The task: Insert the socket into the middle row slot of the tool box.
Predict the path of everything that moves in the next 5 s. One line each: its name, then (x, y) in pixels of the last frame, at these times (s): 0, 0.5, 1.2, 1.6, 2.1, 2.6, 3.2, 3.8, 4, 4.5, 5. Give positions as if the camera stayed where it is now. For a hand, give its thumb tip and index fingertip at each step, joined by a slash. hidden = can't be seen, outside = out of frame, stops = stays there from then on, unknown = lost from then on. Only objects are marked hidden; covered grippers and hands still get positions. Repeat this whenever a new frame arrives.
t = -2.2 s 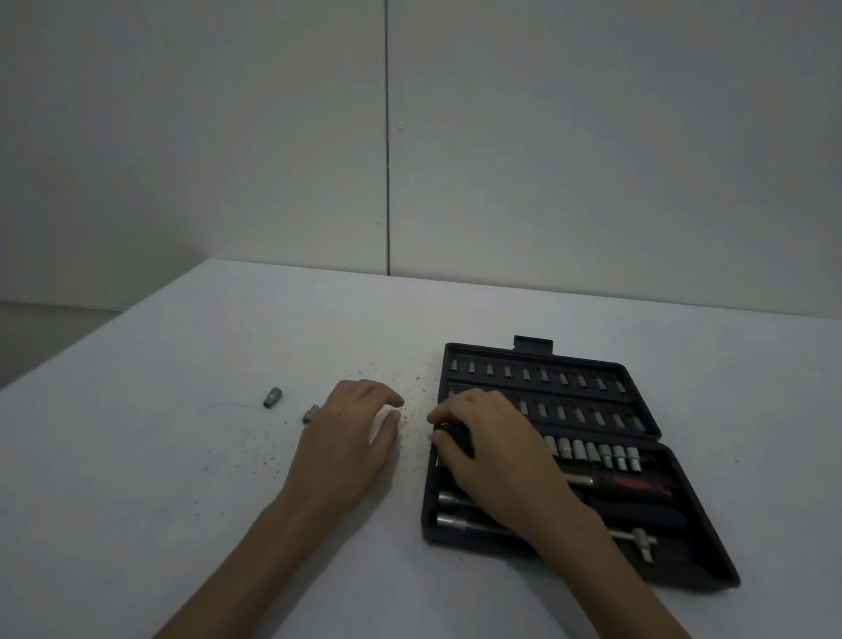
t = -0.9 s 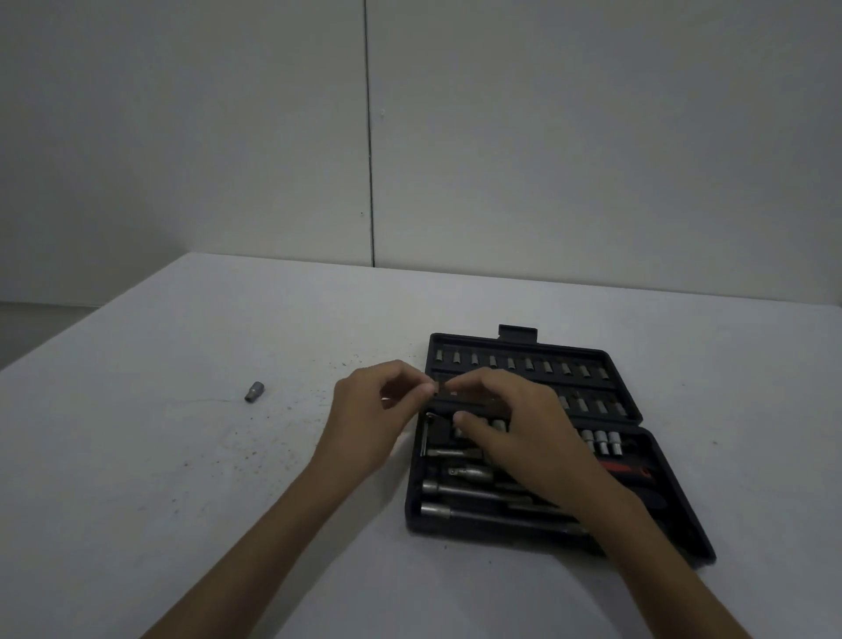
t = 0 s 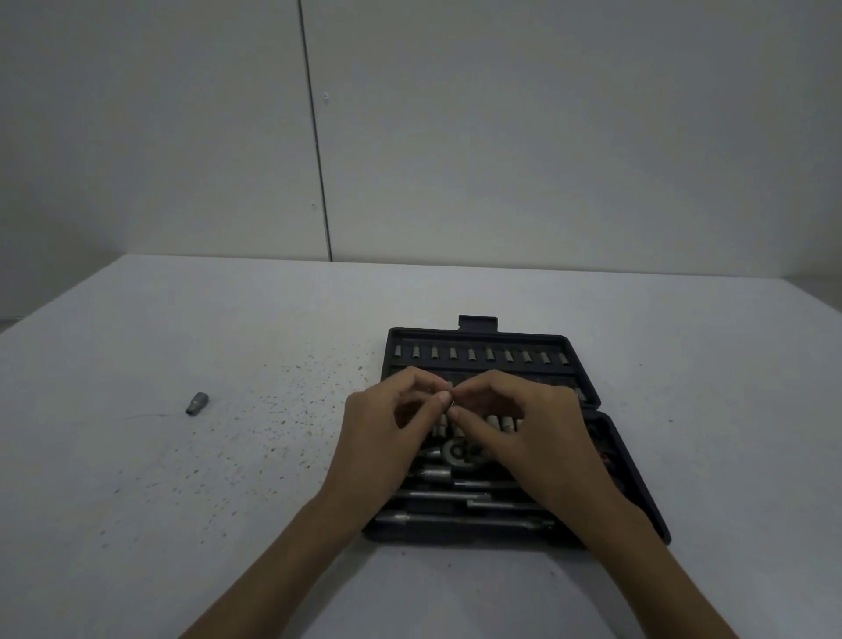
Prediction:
small silver socket: (450, 401) (542, 410) (588, 432) stops
small silver socket: (197, 403) (197, 403) (197, 403) (197, 403) (197, 403) (197, 403) (211, 396) (225, 389) (229, 386) (428, 368) (497, 386)
left hand: (450, 395)/(455, 388) (476, 441)/(481, 422) (475, 441)/(481, 424) (476, 441)/(482, 424) (475, 439)/(481, 422) (411, 409)/(416, 406) (238, 387)/(245, 377) (195, 402)/(218, 394) (235, 381)/(248, 369) (431, 373)/(433, 361) (487, 406)/(483, 375)
right hand: (451, 413)/(445, 394) (534, 396)/(535, 393) (588, 425)/(586, 414) (586, 424)/(587, 412) (579, 408)/(575, 405) (436, 417)/(424, 407) (356, 412)/(349, 411) (352, 413)/(346, 412) (350, 412)/(342, 408) (435, 365)/(416, 378) (474, 387)/(467, 387)

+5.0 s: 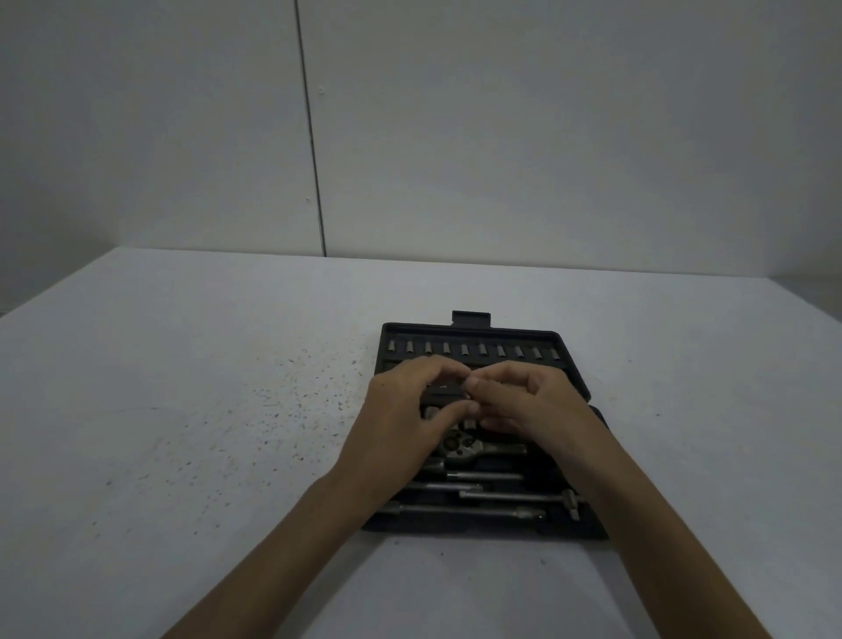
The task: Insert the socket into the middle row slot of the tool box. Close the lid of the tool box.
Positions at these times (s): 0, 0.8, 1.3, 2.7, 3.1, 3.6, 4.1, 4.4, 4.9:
small silver socket: (489, 381) (593, 407) (596, 422) (551, 352) (551, 352) (551, 352) (551, 352) hidden hidden
black plastic tool box: (489, 424) (489, 424) (489, 424) (481, 408) (471, 369) (468, 338) (473, 339) (470, 369) (468, 372)
left hand: (480, 400)/(476, 369) (570, 432)/(566, 400) (569, 433)/(564, 403) (381, 330)/(376, 339) (382, 306)/(377, 318) (380, 252)/(382, 254) (374, 256)/(388, 259) (367, 343)/(380, 319) (409, 408)/(410, 353)
right hand: (467, 381)/(460, 382) (588, 405)/(592, 404) (590, 416)/(591, 411) (568, 344)/(554, 345) (545, 320)/(534, 317) (550, 262)/(541, 269) (575, 265)/(556, 278) (574, 352)/(556, 324) (516, 416)/(522, 345)

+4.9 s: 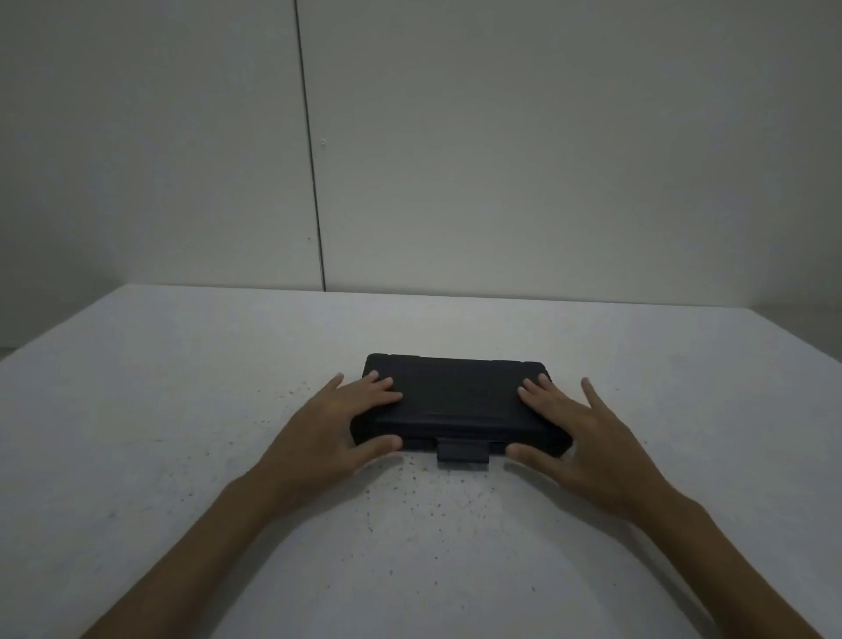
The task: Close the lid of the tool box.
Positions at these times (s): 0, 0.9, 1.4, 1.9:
black plastic tool box: (459, 403) (457, 397) (449, 358) (446, 347)
left hand: (404, 439)/(405, 385) (454, 440)/(439, 370) (444, 387)/(435, 331) (439, 373)/(434, 324)
right hand: (506, 446)/(512, 376) (466, 439)/(478, 365) (455, 389)/(469, 332) (451, 378)/(466, 324)

